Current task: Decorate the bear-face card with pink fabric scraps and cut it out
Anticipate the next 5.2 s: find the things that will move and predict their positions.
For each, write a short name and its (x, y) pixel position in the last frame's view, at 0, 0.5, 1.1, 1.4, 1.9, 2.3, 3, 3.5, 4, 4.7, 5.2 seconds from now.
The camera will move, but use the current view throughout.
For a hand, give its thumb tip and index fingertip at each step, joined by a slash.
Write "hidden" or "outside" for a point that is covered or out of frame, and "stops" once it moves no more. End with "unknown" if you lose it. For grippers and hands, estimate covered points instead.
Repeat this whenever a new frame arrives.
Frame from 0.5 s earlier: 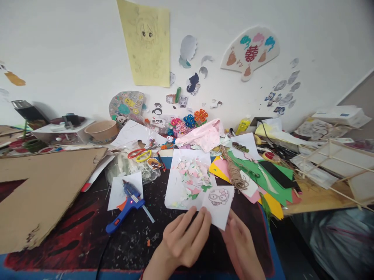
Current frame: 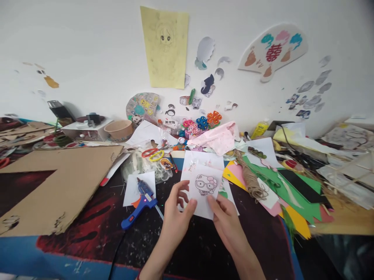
white bear-face card with pink fabric backing: (205, 192) (185, 180) (180, 175) (160, 176) (152, 180) (171, 200) (176, 197) (174, 193) (176, 194) (176, 194) (175, 191)
blue hot glue gun: (145, 199) (145, 199) (146, 199) (146, 199) (133, 203) (125, 220) (148, 210) (148, 217) (154, 214) (156, 213) (169, 220)
left hand: (196, 197)/(192, 187) (178, 174)/(178, 188) (144, 207)/(139, 199) (143, 209)/(137, 201) (124, 216)/(123, 203) (127, 225)/(122, 216) (149, 216)/(151, 227) (148, 222)/(145, 238) (153, 220)/(155, 221) (155, 217)/(156, 215) (166, 225)/(167, 225)
right hand: (209, 194)/(202, 187) (187, 177)/(197, 188) (185, 173)/(186, 183) (164, 172)/(164, 179) (152, 178)/(151, 182) (171, 196)/(173, 204) (174, 178)/(167, 181) (174, 195)/(175, 197) (179, 191)/(180, 196) (180, 189)/(179, 193) (180, 187)/(180, 193)

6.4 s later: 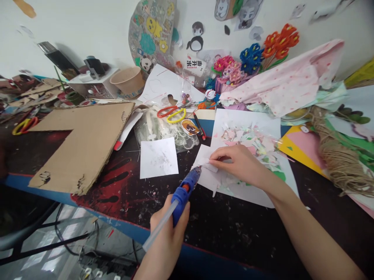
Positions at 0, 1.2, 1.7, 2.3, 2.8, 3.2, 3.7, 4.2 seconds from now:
blue hot glue gun: (184, 192) (198, 203) (194, 203) (182, 192) (185, 189) (187, 190) (182, 187) (183, 186)
left hand: (187, 204)/(186, 202) (196, 213)/(195, 219) (193, 217)/(192, 222) (187, 206)/(183, 204) (190, 200)/(189, 198) (191, 201)/(190, 198) (188, 198)/(186, 198) (188, 197)/(187, 199)

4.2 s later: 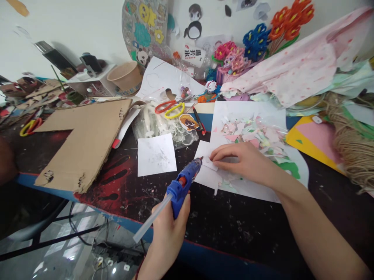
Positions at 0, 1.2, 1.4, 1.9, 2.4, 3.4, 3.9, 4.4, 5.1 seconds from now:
blue hot glue gun: (181, 184) (179, 188) (186, 188) (190, 191) (194, 193) (199, 199) (199, 202) (164, 201) (162, 170)
left hand: (186, 195)/(185, 197) (185, 199)/(183, 199) (191, 198)/(189, 196) (193, 200)/(192, 199) (196, 202)/(195, 203) (199, 211)/(198, 216) (199, 215)/(198, 212) (163, 221)/(164, 207) (157, 182)/(148, 166)
right hand: (214, 162)/(215, 168) (216, 162)/(215, 168) (216, 163)/(215, 169) (217, 163)/(213, 168) (219, 162)/(214, 166) (220, 158)/(214, 162) (222, 159)/(215, 163) (215, 163)/(211, 163) (217, 194)/(217, 193)

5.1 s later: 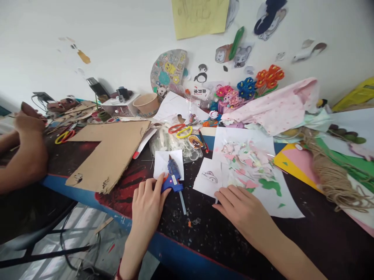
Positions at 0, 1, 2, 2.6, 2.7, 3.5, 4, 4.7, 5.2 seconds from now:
white bear-face card with pink fabric backing: (209, 177) (259, 214) (278, 209) (270, 204) (270, 205) (260, 202) (260, 202) (260, 202) (276, 202)
left hand: (168, 189)/(163, 174) (234, 234)/(220, 208) (257, 210)/(258, 217) (266, 213)/(269, 212) (270, 216)/(273, 205) (249, 215)/(259, 208) (243, 218)/(255, 212) (246, 201)/(250, 190) (245, 201)/(249, 190)
right hand: (218, 199)/(218, 200) (300, 211)/(297, 210) (314, 198)/(308, 186) (287, 227)/(269, 207) (284, 224)/(270, 203) (261, 220)/(255, 193) (253, 219)/(259, 191) (252, 219)/(266, 193) (297, 226)/(283, 205)

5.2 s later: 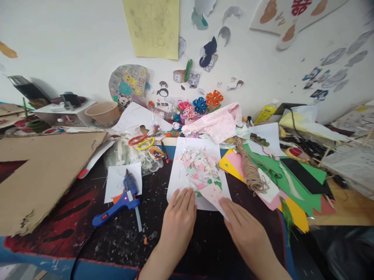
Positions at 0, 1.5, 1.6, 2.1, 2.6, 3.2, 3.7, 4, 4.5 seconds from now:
white bear-face card with pink fabric backing: (216, 199) (180, 159) (180, 162) (185, 164) (194, 153) (207, 142) (206, 142) (206, 143) (204, 144)
left hand: (194, 204)/(198, 193) (176, 156)/(177, 154) (176, 156)/(177, 160) (174, 153)/(177, 166) (196, 152)/(194, 147) (208, 139)/(210, 135) (203, 140)/(207, 134) (202, 138)/(206, 134) (201, 139)/(202, 138)
right hand: (227, 216)/(219, 201) (182, 161)/(181, 154) (182, 161)/(180, 155) (189, 159)/(189, 166) (199, 150)/(197, 147) (216, 140)/(215, 140) (213, 142)/(214, 142) (212, 142)/(213, 142) (209, 143)/(211, 149)

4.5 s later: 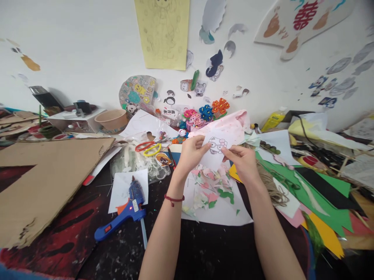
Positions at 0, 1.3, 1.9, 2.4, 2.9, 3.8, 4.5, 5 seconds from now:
white bear-face card with pink fabric backing: (214, 150) (220, 153) (156, 180) (147, 170) (154, 173) (176, 196) stops
blue hot glue gun: (133, 206) (133, 206) (136, 206) (133, 205) (81, 219) (136, 214) (140, 225) (147, 227)
left hand: (213, 144)/(213, 144) (206, 152)/(208, 143) (116, 223)/(124, 204) (111, 223)/(117, 204) (76, 239)/(84, 217) (133, 229)/(135, 213) (133, 240)/(134, 219) (136, 248)/(141, 225)
right hand: (221, 149)/(223, 155) (221, 150)/(219, 148) (157, 171)/(155, 171) (149, 166)/(145, 163) (152, 167)/(150, 170) (171, 192)/(173, 192) (170, 193)/(176, 194) (171, 189)/(173, 194)

